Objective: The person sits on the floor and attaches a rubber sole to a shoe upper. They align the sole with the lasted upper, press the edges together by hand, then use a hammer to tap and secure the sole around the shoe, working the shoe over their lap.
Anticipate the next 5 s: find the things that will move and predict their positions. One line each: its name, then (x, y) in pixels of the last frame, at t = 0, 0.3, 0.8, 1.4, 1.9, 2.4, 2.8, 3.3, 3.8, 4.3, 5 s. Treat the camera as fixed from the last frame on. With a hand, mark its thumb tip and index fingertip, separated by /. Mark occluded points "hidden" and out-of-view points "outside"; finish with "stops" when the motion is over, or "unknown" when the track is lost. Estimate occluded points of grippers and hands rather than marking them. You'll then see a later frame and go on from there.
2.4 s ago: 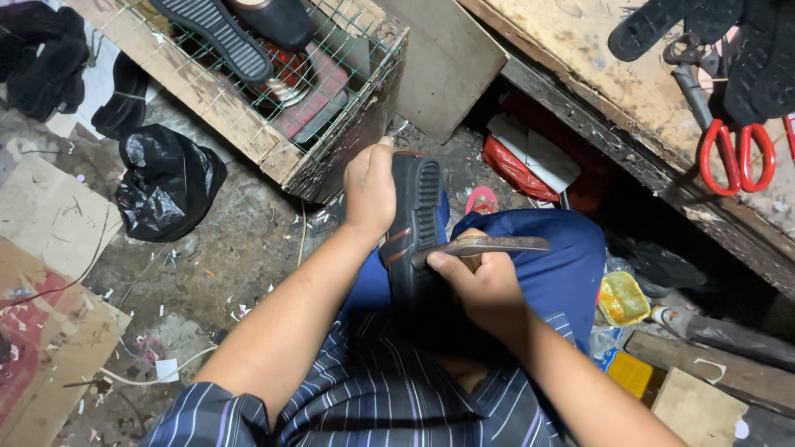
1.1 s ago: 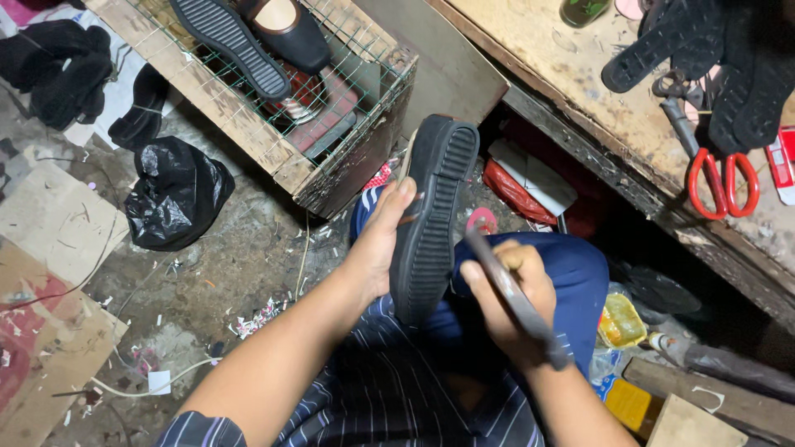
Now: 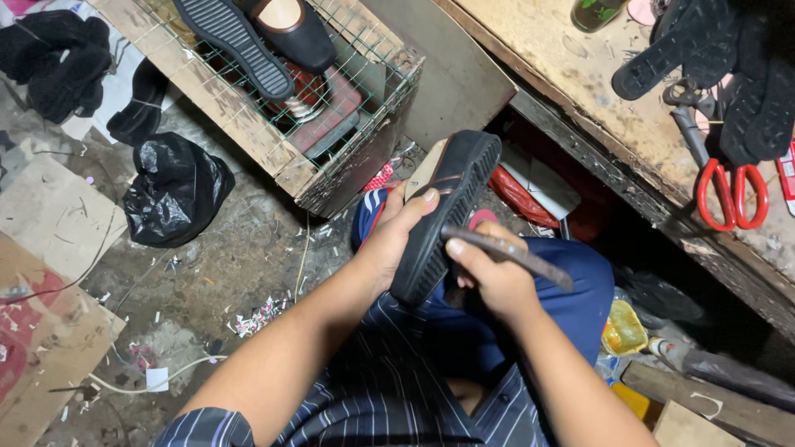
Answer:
black strap shoe with ribbed sole: (445, 214) (445, 212) (453, 229) (452, 228) (448, 220) (451, 216) (444, 202) (446, 206) (443, 191) (410, 215) (404, 217)
cobbler's hammer with wooden handle: (503, 255) (479, 276) (477, 282) (474, 275) (479, 294) (500, 280) (498, 280) (479, 292) (480, 295) (534, 300) (508, 251)
left hand: (430, 193)/(430, 177) (439, 192)/(426, 171) (456, 203)/(451, 187) (457, 209)/(445, 184) (439, 197)/(448, 180) (437, 199)/(432, 174) (438, 204)/(423, 164) (436, 184)/(443, 177) (429, 175)/(440, 171) (419, 195)/(424, 203) (420, 222)/(395, 206)
right hand: (455, 246)/(464, 253) (449, 260)/(470, 260) (445, 276)/(457, 253) (439, 273)/(453, 251) (432, 271)/(444, 279) (443, 273)/(457, 278) (448, 262)/(454, 272) (422, 277)/(440, 287) (423, 278)/(433, 280) (488, 299)/(492, 289) (467, 249)/(475, 258)

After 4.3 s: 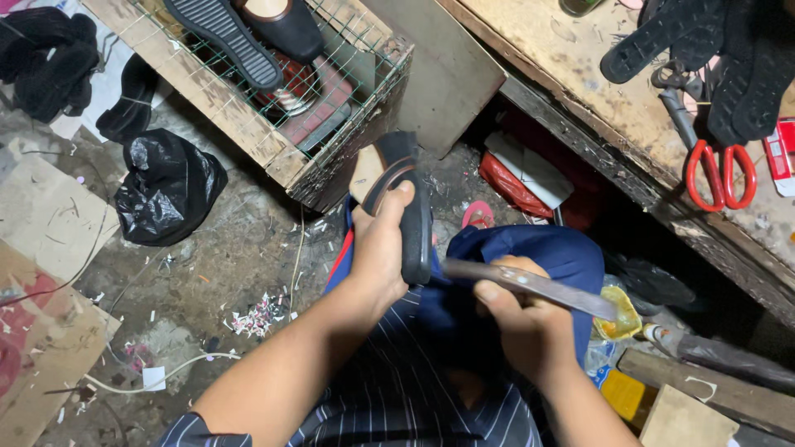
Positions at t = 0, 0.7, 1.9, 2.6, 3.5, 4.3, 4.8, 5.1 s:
black strap shoe with ribbed sole: (400, 205) (395, 208) (462, 256) (458, 267) (460, 266) (461, 266) (443, 233) (476, 232)
cobbler's hammer with wooden handle: (524, 286) (499, 238) (539, 307) (551, 251) (543, 230) (481, 195) (521, 217) (524, 286)
left hand: (409, 184)/(414, 193) (411, 212)/(386, 197) (439, 185)/(442, 173) (445, 192)/(424, 190) (447, 186)/(422, 188) (432, 191)/(421, 197) (409, 192)/(410, 183) (429, 233)/(416, 208)
right hand: (479, 285)/(483, 276) (458, 237)/(466, 246) (526, 324)/(541, 295) (507, 277)/(519, 271) (493, 254)/(511, 248) (445, 228)/(472, 217) (488, 240)/(489, 227) (498, 320)/(504, 306)

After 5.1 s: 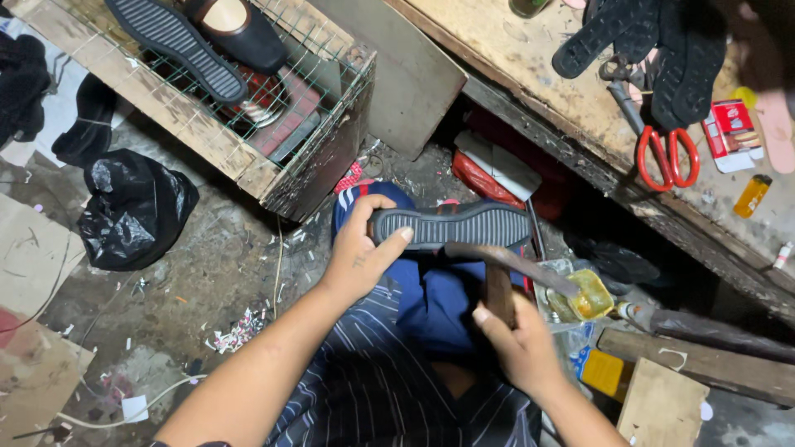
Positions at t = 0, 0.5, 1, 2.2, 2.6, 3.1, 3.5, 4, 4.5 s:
black strap shoe with ribbed sole: (450, 228) (453, 240) (448, 245) (466, 264) stops
cobbler's hammer with wooden handle: (499, 276) (467, 269) (564, 298) (479, 343) (490, 347) stops
left hand: (404, 233)/(390, 209) (404, 223)/(396, 202) (398, 231)/(392, 211) (441, 336)/(434, 291) outside/(378, 442) outside/(385, 396) outside/(401, 399) outside/(363, 350) outside/(347, 325)
right hand: (478, 311)/(482, 297) (473, 303)/(485, 276) (508, 333)/(528, 306) (501, 402)/(516, 366) (542, 371)/(573, 338) (523, 365)/(548, 331) (521, 389)/(544, 351) (505, 372)/(528, 334) (506, 374)/(528, 333)

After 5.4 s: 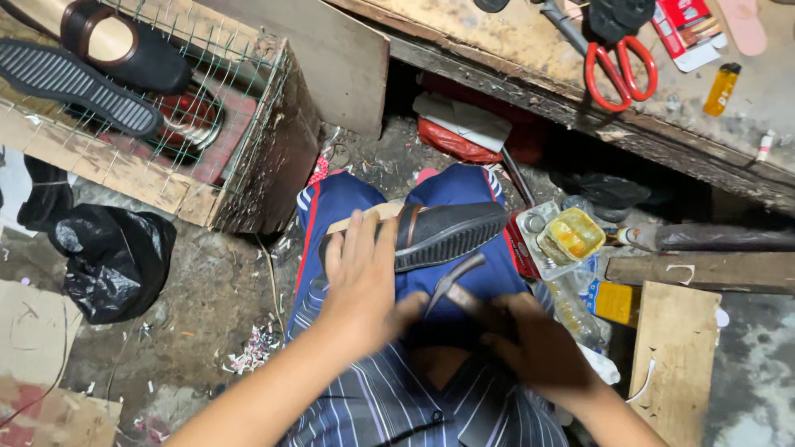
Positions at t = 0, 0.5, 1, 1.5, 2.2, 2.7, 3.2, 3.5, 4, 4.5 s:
black strap shoe with ribbed sole: (416, 236) (421, 218) (418, 219) (413, 215) (416, 214) (395, 247) (393, 258) (393, 258) (381, 254) (383, 250)
cobbler's hammer with wooden handle: (478, 307) (708, 330) (536, 253) (499, 243) (476, 254) (562, 242) (494, 241) (473, 225) (450, 209) (413, 181)
left hand: (423, 293)/(392, 206) (391, 257)/(411, 187) (386, 257)/(411, 187) (365, 247)/(347, 196) (369, 248)/(357, 196) (360, 203)/(368, 175) (377, 210)/(376, 203) (379, 212)/(376, 202) (370, 214)/(369, 202) (377, 206)/(373, 196)
right hand: (491, 341)/(500, 306) (548, 298)/(550, 282) (524, 285)/(531, 267) (497, 287)/(506, 273) (430, 276)/(438, 266) (519, 255)/(525, 228) (454, 255)/(465, 240) (437, 236)/(450, 222) (424, 219)/(437, 238) (393, 212)/(413, 196)

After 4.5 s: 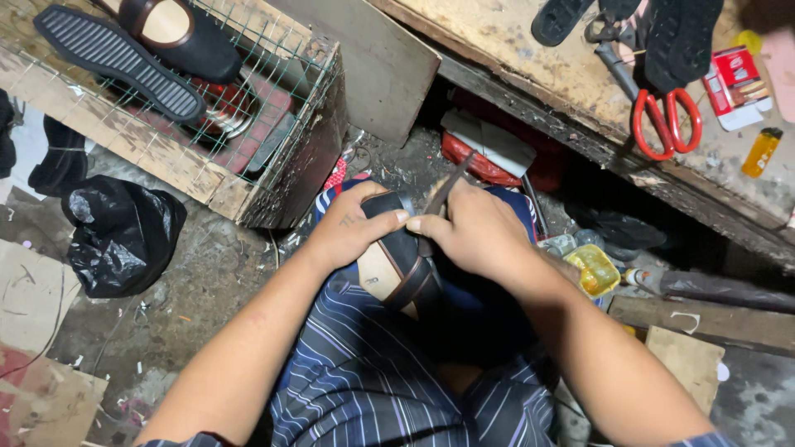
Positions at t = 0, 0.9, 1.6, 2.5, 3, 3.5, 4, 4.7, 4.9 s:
black strap shoe with ribbed sole: (404, 263) (410, 270) (408, 273) (404, 267) (410, 270) (396, 250) (424, 244) (390, 266) (373, 229)
cobbler's hammer with wooden handle: (443, 199) (505, 225) (473, 171) (527, 241) (564, 275) (523, 341) (516, 326) (500, 312) (501, 308)
left hand: (403, 219)/(398, 207) (404, 235)/(406, 203) (415, 243)/(404, 219) (423, 309)/(419, 252) (426, 317)/(435, 263) (448, 307)/(457, 270) (439, 277)/(448, 225) (363, 246)/(401, 244) (363, 238)/(349, 199)
right hand: (420, 228)/(439, 213) (461, 237)/(471, 243) (439, 190)/(450, 192) (501, 243)/(523, 219) (494, 286)/(533, 255) (479, 315)/(504, 311) (481, 304)/(507, 303) (438, 322)/(461, 264) (444, 300)/(465, 267)

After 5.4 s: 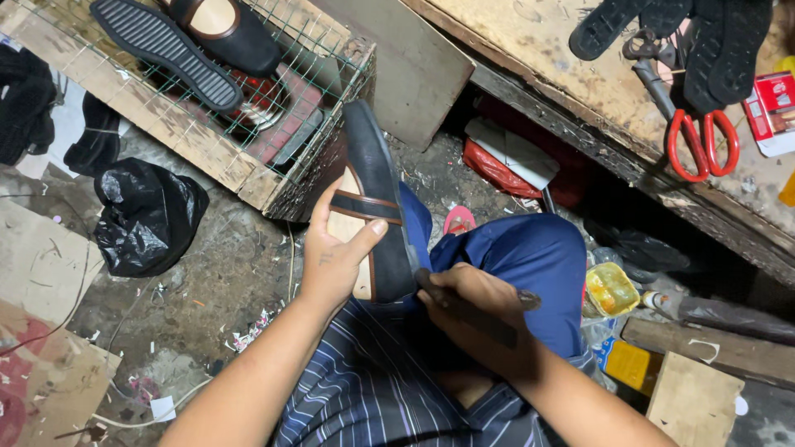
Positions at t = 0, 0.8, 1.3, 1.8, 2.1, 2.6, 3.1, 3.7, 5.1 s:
black strap shoe with ribbed sole: (376, 207) (393, 205) (394, 204) (387, 203) (379, 212) (378, 214) (379, 253) (386, 269) (447, 231)
cobbler's hammer with wooden handle: (472, 310) (492, 275) (475, 293) (464, 281) (457, 281) (467, 236) (473, 247) (470, 277) (569, 259)
left hand: (384, 226)/(356, 181) (402, 236)/(376, 174) (399, 230)/(377, 174) (392, 229)/(366, 172) (410, 168)/(384, 164) (396, 159)/(387, 145) (394, 199)/(378, 155) (386, 175)/(398, 174) (464, 265)/(473, 179)
right hand: (423, 301)/(434, 283) (424, 294)/(433, 287) (423, 293)/(438, 279) (412, 279)/(431, 265) (410, 283)/(428, 269) (419, 247)/(439, 234) (426, 277)/(447, 259) (419, 285)/(443, 272) (507, 256)/(546, 243)

